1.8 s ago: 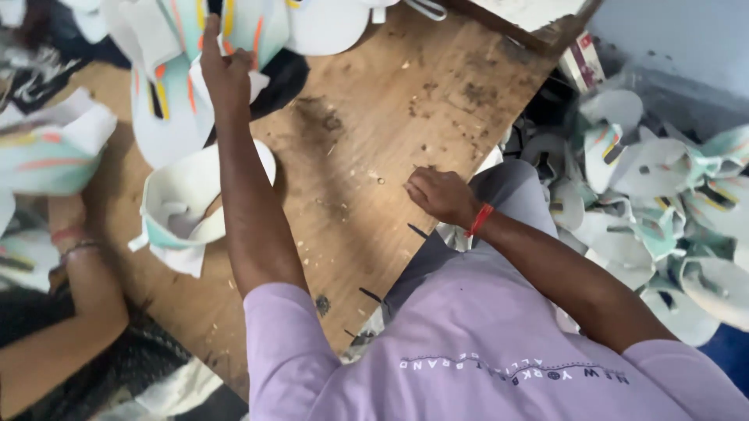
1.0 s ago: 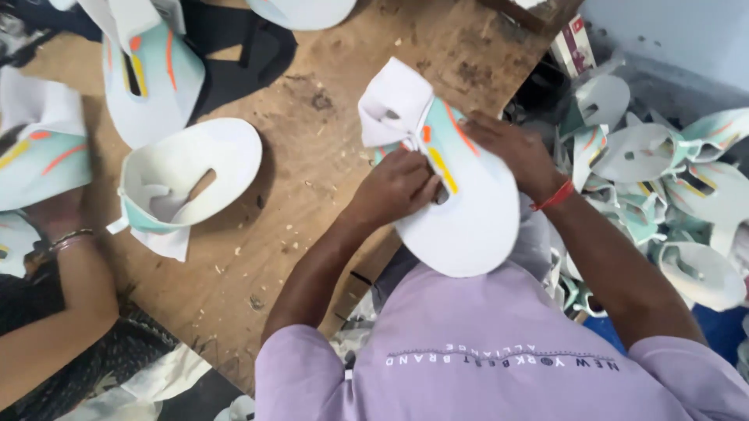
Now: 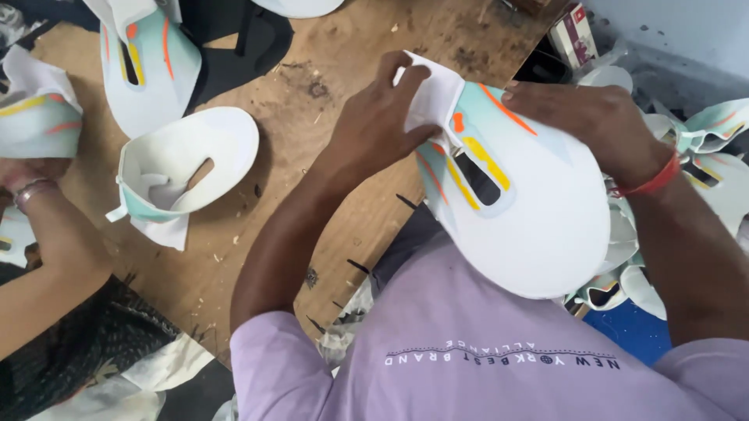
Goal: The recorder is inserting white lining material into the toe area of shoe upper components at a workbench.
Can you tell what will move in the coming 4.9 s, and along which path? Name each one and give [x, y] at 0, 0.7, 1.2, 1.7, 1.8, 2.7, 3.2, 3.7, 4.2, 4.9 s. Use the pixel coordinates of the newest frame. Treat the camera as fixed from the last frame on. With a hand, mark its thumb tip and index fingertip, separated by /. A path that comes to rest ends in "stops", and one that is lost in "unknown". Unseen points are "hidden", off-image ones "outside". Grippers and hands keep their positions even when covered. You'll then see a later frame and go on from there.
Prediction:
white and mint shoe upper with orange and yellow stripes: [509, 181] [507, 171] [402, 83] [415, 70] [419, 80] [433, 50] [441, 60] [413, 74] [452, 38] [440, 94]
left hand: [433, 127]/[423, 72] [389, 78]/[399, 54] [450, 202]/[460, 206] [415, 119]/[419, 78] [421, 125]/[426, 82] [412, 95]/[412, 81] [416, 93]/[410, 68] [433, 105]/[417, 82] [440, 106]/[428, 76] [442, 113]/[442, 99]
right hand: [531, 135]/[510, 104] [531, 114]/[490, 87] [477, 64]/[466, 58] [470, 76]/[478, 73] [471, 85]/[482, 88] [440, 74]/[441, 59] [440, 86]/[446, 69] [398, 71]/[397, 59] [425, 70]/[433, 58] [437, 109]/[422, 83]

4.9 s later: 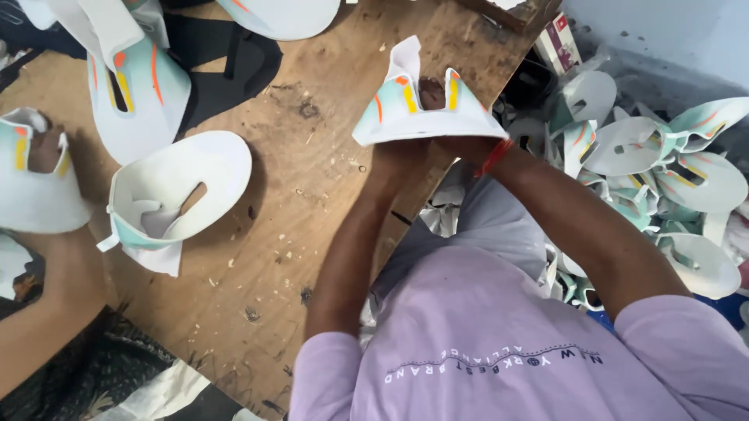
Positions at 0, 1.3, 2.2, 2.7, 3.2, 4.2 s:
white and mint shoe upper with orange and yellow stripes: [427, 108] [398, 92] [412, 117] [426, 130] [434, 114] [374, 123]
left hand: [431, 126]/[429, 112] [400, 131]/[398, 105] [404, 116]/[410, 110] [428, 132]/[429, 107] [429, 119]/[440, 103] [401, 126]/[395, 91]
right hand: [425, 122]/[408, 98] [412, 121]/[401, 101] [412, 145]/[400, 110] [418, 100]/[397, 86] [416, 122]/[407, 96] [403, 136]/[396, 114]

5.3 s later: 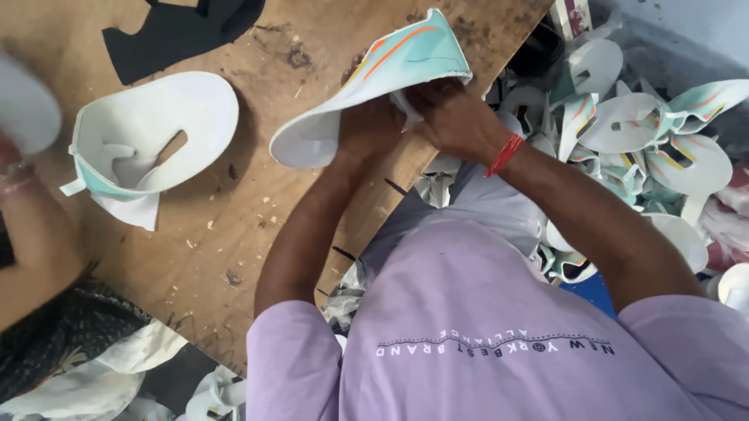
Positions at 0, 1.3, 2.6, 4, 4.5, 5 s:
white and mint shoe upper with orange and yellow stripes: [380, 84] [455, 76] [457, 76] [461, 86] [466, 70] [720, 146]
left hand: [399, 107]/[396, 62] [429, 124]/[411, 61] [405, 96]/[413, 72] [436, 181]/[426, 135] [394, 83]/[393, 47] [641, 152]/[675, 57]
right hand: [415, 129]/[406, 91] [435, 93]/[423, 70] [411, 92]/[408, 64] [409, 113]/[394, 89] [388, 150]/[383, 133] [416, 194]/[401, 181]

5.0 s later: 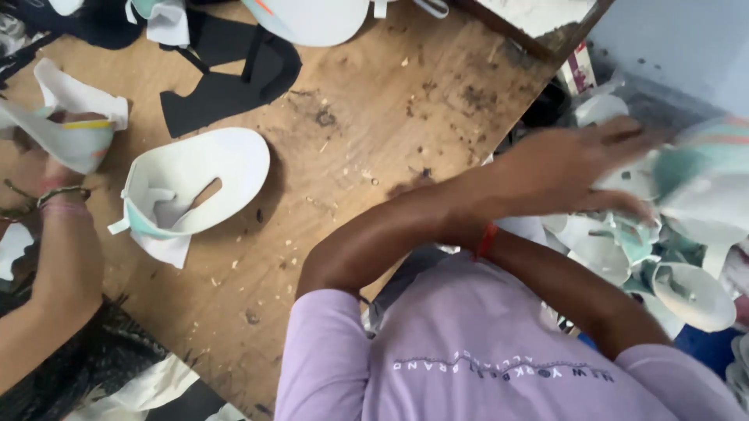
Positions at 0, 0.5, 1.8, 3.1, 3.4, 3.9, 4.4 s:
white and mint shoe upper with orange and yellow stripes: [700, 181] [657, 212] stops
white and mint shoe upper with orange and yellow stripes: [310, 18] outside [425, 206] [420, 85] [436, 81] [435, 76] [442, 82]
left hand: [613, 186]/[630, 106] outside [384, 121]/[399, 106] [409, 122]/[407, 109] [414, 114]/[409, 110] [406, 109]/[403, 96] [437, 143]/[428, 109]
right hand: [416, 231]/[402, 220] [412, 184]/[408, 168] [479, 150]/[459, 134] [442, 106]/[437, 103] [454, 100]/[451, 94] [431, 106]/[441, 94] [438, 111]/[439, 100]

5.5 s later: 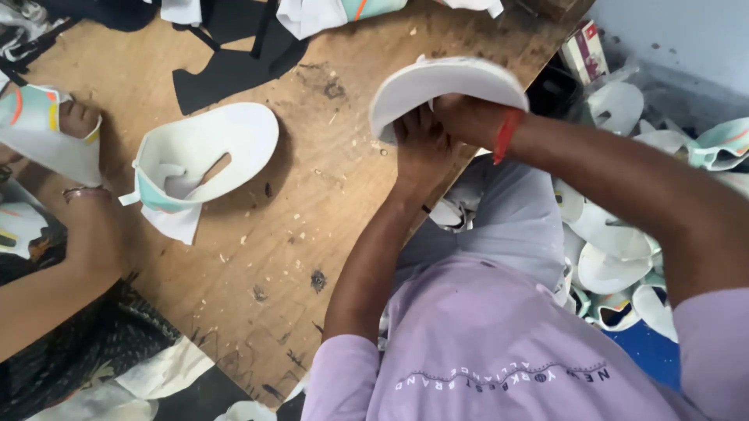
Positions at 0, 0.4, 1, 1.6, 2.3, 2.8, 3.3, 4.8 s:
white and mint shoe upper with orange and yellow stripes: [445, 91] [444, 114] [459, 114] [429, 132] [429, 133] [435, 98] [462, 141] [389, 129]
left hand: [459, 131]/[446, 107] [463, 134]/[445, 99] [444, 133]/[448, 113] [417, 161]/[421, 153] [441, 173]/[427, 127] [430, 116]/[430, 98] [440, 131]/[445, 108] [402, 123]/[396, 105]
right hand: [436, 99]/[431, 88] [438, 124]/[431, 104] [440, 136]/[433, 113] [443, 155]/[436, 119] [443, 163]/[430, 128] [455, 142]/[440, 110] [463, 129]/[442, 105] [433, 135]/[415, 108]

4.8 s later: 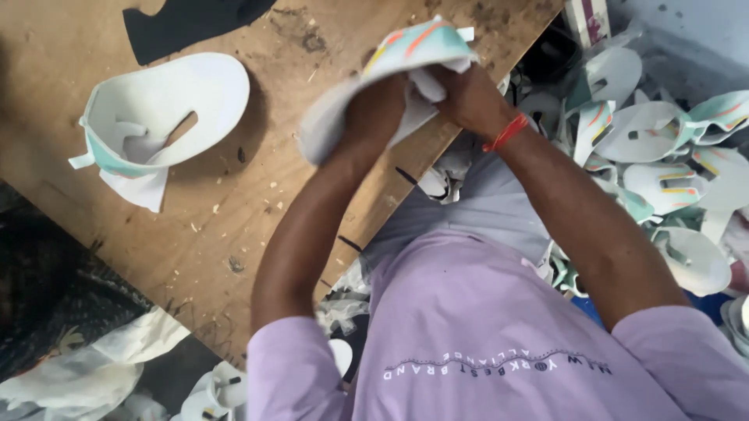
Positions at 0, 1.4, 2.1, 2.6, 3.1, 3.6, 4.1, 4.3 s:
white and mint shoe upper with orange and yellow stripes: [386, 84] [412, 90] [400, 89] [391, 68] [462, 70] [462, 68] [461, 78] [468, 80]
left hand: [401, 78]/[396, 56] [417, 91]/[424, 62] [441, 146]/[438, 113] [430, 104]/[401, 56] [423, 123]/[405, 54] [403, 86]/[407, 58] [404, 117]/[413, 83] [434, 138]/[418, 90]
right hand: [435, 96]/[417, 62] [437, 133]/[433, 91] [432, 125]/[424, 104] [444, 156]/[437, 150] [430, 80]/[412, 62] [408, 84]/[410, 45] [422, 69]/[409, 50] [434, 109]/[427, 77]

